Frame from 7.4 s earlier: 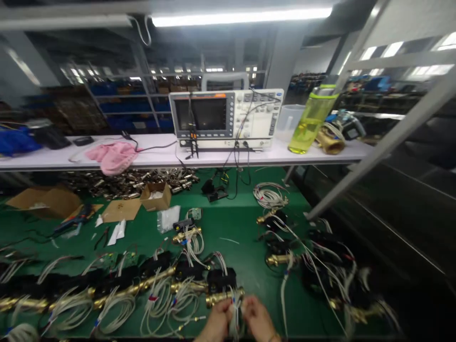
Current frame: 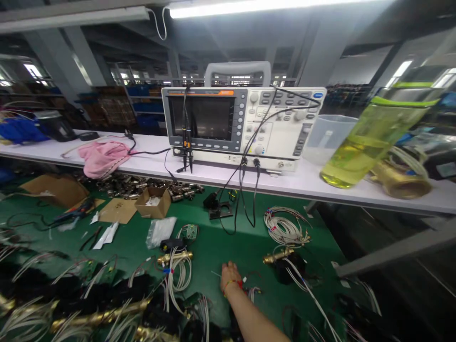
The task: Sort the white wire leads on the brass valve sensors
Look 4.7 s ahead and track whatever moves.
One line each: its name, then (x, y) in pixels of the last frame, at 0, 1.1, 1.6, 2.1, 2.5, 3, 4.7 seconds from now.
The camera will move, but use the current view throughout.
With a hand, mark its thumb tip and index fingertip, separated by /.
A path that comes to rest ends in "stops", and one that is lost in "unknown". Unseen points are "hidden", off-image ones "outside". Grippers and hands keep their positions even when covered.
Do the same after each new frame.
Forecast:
single white twist tie: (219, 276) outside hidden hidden hidden hidden hidden
right hand: (225, 277)/(221, 271) outside outside unknown

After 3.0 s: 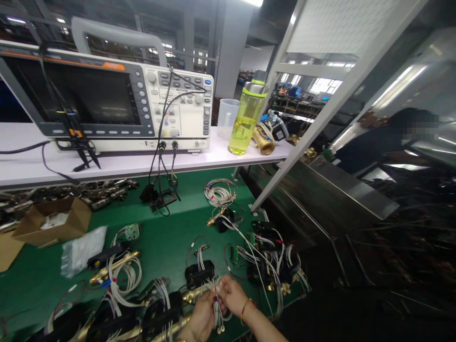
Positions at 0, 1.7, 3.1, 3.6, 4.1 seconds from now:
left hand: (217, 286)/(219, 294) (216, 300)/(216, 300) stops
right hand: (218, 288)/(217, 290) (211, 301)/(213, 304) (214, 308)/(212, 311) (219, 309)/(213, 307) (217, 299)/(218, 307)

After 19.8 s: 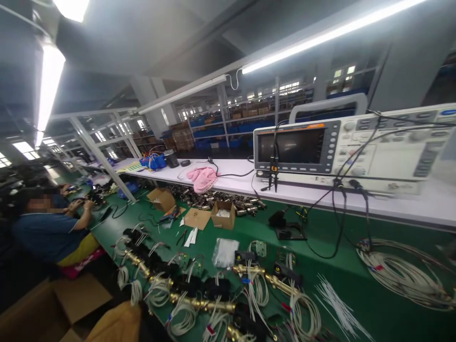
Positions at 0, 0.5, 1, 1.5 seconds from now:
left hand: (251, 297)/(276, 297) outside outside outside

